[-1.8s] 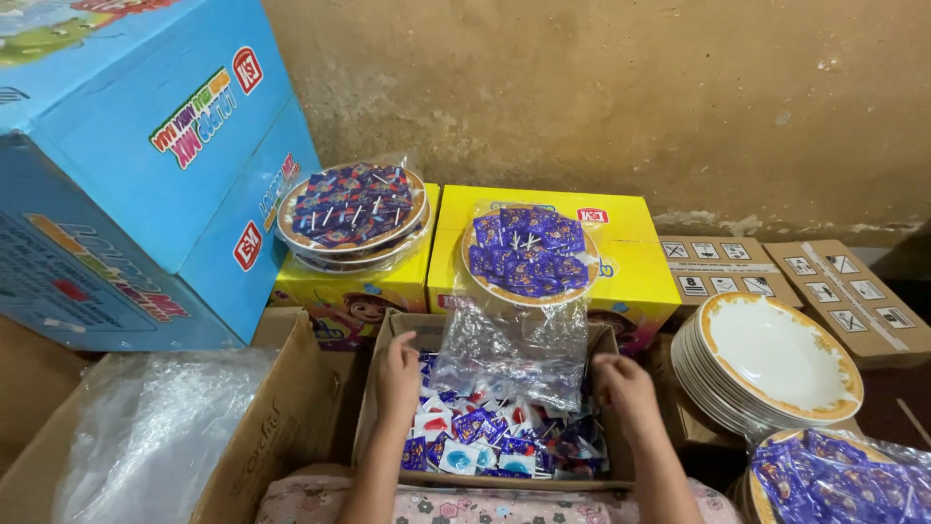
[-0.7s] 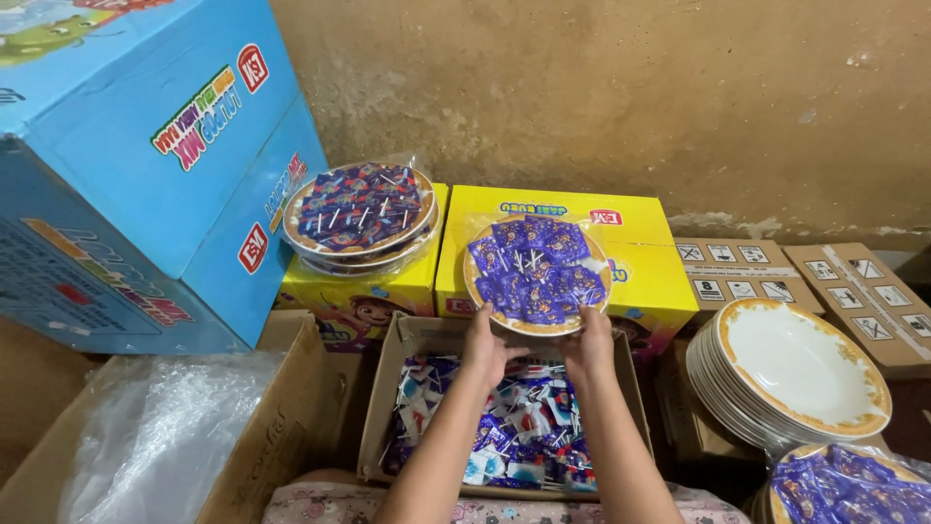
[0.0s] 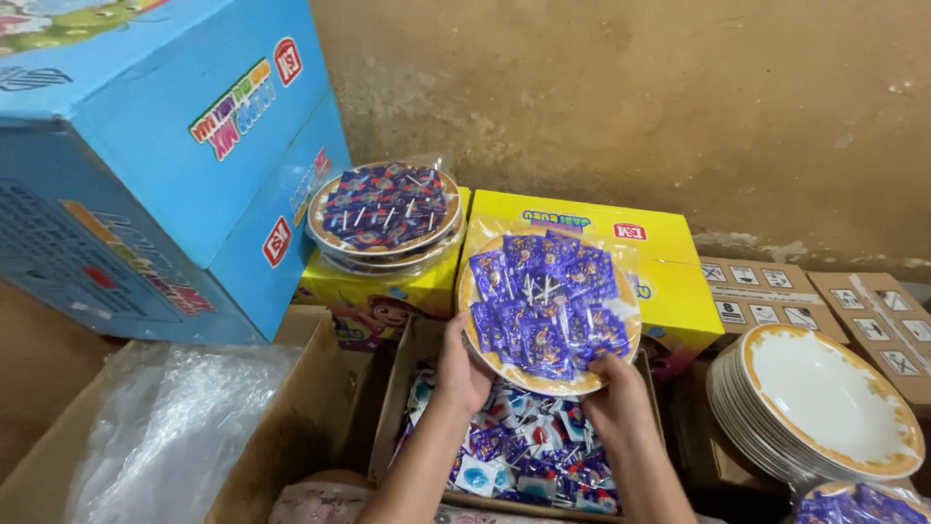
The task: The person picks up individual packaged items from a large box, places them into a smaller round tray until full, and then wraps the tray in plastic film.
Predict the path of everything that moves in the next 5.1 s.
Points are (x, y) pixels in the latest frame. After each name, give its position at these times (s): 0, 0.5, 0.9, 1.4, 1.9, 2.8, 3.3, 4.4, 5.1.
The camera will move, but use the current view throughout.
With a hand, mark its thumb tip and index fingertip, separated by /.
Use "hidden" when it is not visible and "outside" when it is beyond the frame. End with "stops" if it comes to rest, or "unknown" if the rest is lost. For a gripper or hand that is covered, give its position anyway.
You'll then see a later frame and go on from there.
plastic-wrapped plate of purple lollipops: (548, 310) (418, 161) (409, 170) (407, 180) (473, 185) stops
white plate with orange rim: (829, 400) (829, 400) (829, 400) (829, 400) (829, 400) (658, 298) (664, 282) (646, 259) (646, 259)
left hand: (465, 314)/(491, 302) (353, 178)/(348, 173) (352, 189)/(346, 179) (376, 197)/(362, 170) (462, 402)/(467, 378) (601, 312)/(568, 286) (577, 289)/(542, 264) (475, 300)/(471, 273) (388, 377)/(391, 363)
right hand: (586, 370)/(593, 342) (467, 186)/(473, 169) (456, 188)/(470, 170) (459, 205)/(472, 182) (536, 399)/(533, 381) (673, 322)/(693, 325) (666, 298)/(671, 289) (537, 312)/(529, 310) (393, 342)/(390, 321)

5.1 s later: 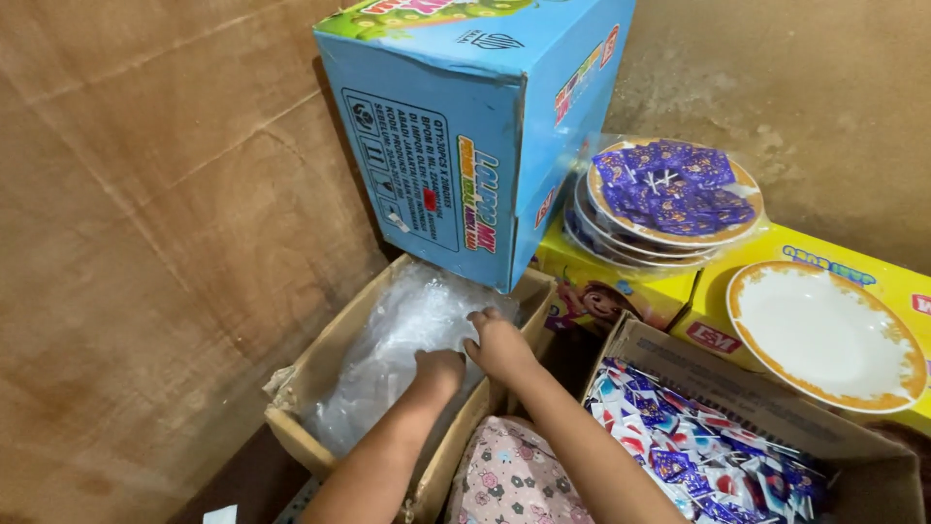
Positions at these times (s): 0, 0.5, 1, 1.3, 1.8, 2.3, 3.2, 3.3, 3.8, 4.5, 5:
white plate with orange rim: (825, 335) (825, 335) (825, 335) (825, 335) (825, 335) (821, 424) (747, 442) (737, 433) (761, 328) (711, 299) (709, 318)
clear plastic bag: (436, 332) (511, 373) (667, 167) (740, 225) (729, 260) (729, 282) (711, 295) (709, 295) (731, 319) (712, 301) (708, 322)
left hand: (455, 374)/(460, 360) (475, 396)/(484, 413) (627, 399)/(613, 343) (699, 338)/(667, 274) (636, 313)/(640, 296) (658, 298)/(648, 296) (625, 333)/(617, 315) (622, 344)/(612, 324) (675, 400)/(675, 371) (685, 371)/(687, 378) (623, 323)/(623, 312)
right hand: (467, 343)/(468, 320) (522, 310)/(516, 268) (767, 299)/(777, 299) (778, 319)/(792, 326) (817, 347)/(827, 336) (816, 438)/(830, 404) (789, 427)/(786, 387) (792, 425)/(789, 391) (792, 377)/(797, 382) (691, 384)/(697, 381) (784, 384)/(789, 372)

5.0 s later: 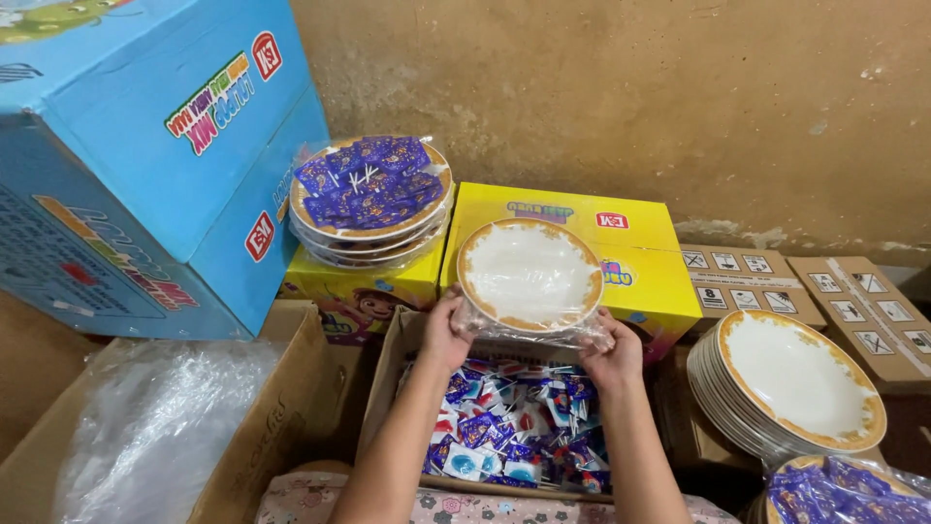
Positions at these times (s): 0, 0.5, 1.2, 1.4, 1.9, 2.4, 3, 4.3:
left hand: (461, 297)/(460, 287) (477, 317)/(481, 308) (464, 302)/(453, 287) (483, 321)/(466, 304) (453, 302)/(447, 299) (492, 319)/(460, 294) (450, 305)/(438, 298) (504, 349)/(516, 339)
right hand: (597, 318)/(601, 307) (593, 330)/(592, 316) (599, 317)/(611, 307) (584, 336)/(610, 315) (592, 327)/(597, 313) (582, 335)/(610, 305) (595, 326)/(602, 313) (577, 370)/(568, 361)

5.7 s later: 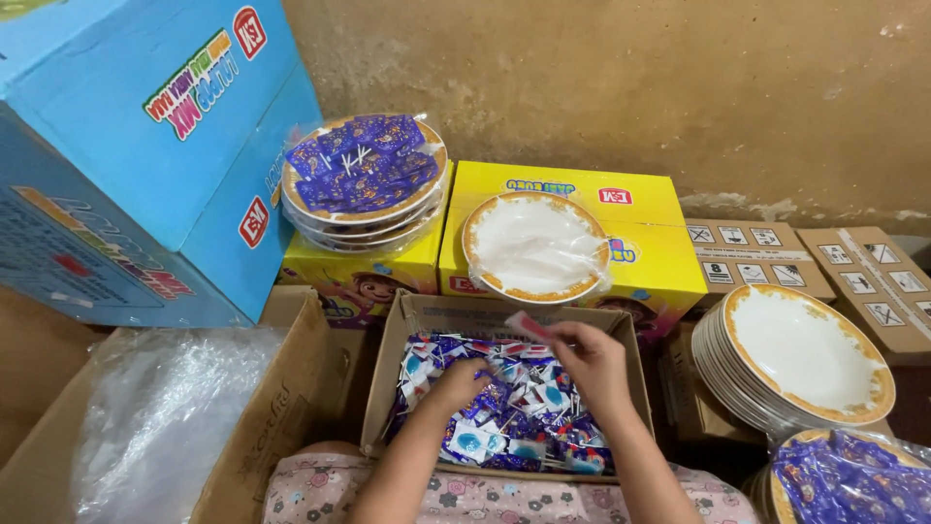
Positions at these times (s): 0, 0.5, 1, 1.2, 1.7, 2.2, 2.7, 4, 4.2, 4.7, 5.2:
purple-wrapped lollipop: (528, 326) (521, 265) (490, 232) stops
purple-wrapped lollipop: hidden hidden (487, 383) (483, 374) (497, 383) (540, 260) (509, 227) stops
purple-wrapped lollipop: hidden hidden hidden (491, 384) (488, 379) (494, 373) (498, 372) (548, 253) stops
left hand: (488, 379)/(492, 371) (490, 387)/(496, 380) (498, 373)/(503, 361) (496, 355)/(500, 344) (485, 346)/(495, 342) (491, 372)/(503, 344) (500, 359)/(498, 327) (493, 339)/(497, 334) stops
right hand: (549, 345)/(546, 331) (535, 285)/(535, 288) (524, 314)/(517, 308) (521, 377)/(522, 357) (566, 391)/(572, 405) (556, 280)/(571, 271) (533, 382)/(540, 373) (510, 274)/(515, 282) (512, 271)/(527, 283) (521, 269)/(535, 262) (487, 284)/(507, 275)

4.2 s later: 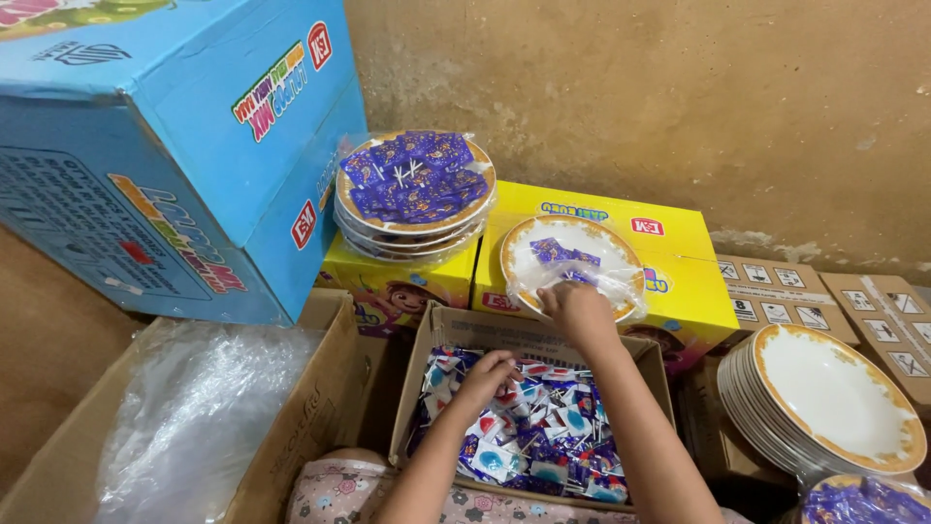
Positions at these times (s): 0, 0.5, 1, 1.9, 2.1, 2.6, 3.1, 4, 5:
purple-wrapped lollipop: (577, 277) (581, 273) (583, 278) (587, 253) stops
left hand: (513, 360)/(514, 354) (512, 364)/(515, 355) (512, 366)/(517, 359) (495, 403)/(490, 399) (487, 424)/(481, 414) (505, 367)/(500, 358) (491, 352)/(488, 348) (496, 361)/(498, 356) (504, 365)/(494, 362)
right hand: (540, 294)/(552, 307) (547, 292)/(560, 287) (515, 305)/(533, 297) (542, 382)/(536, 373) (524, 413)/(512, 392) (513, 405)/(511, 381) (532, 385)/(527, 384) (539, 372)/(535, 367) (543, 380)/(547, 384)

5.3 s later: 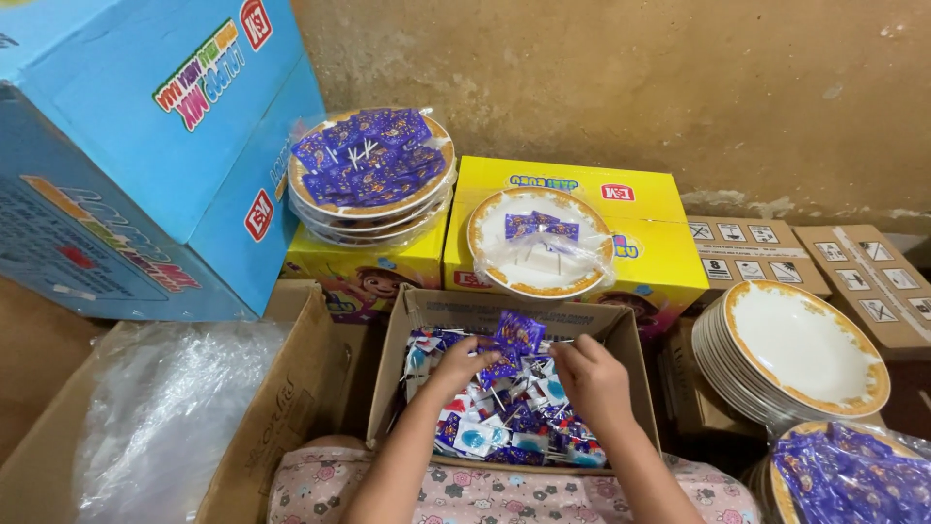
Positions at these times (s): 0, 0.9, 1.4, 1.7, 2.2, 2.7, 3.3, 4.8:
purple-wrapped lollipop: (519, 332) (499, 225) stops
purple-wrapped lollipop: (499, 364) (501, 349) (529, 330) (548, 247) (553, 220) stops
purple-wrapped lollipop: (490, 373) (488, 366) (479, 363) (486, 359) (484, 352) (494, 356) (541, 306) (555, 244)
left hand: (501, 360)/(496, 349) (498, 350)/(495, 343) (483, 335)/(487, 337) (489, 334)/(494, 338) (484, 331)/(494, 327) (487, 340)/(496, 325) (486, 332)/(495, 317) (453, 382)/(453, 378)
right hand: (554, 351)/(556, 355) (523, 312)/(522, 306) (576, 353)/(574, 351) (567, 269)/(577, 287) (534, 290)/(543, 306) (513, 373)/(519, 391) (572, 313)/(584, 327) (514, 364)/(504, 362)

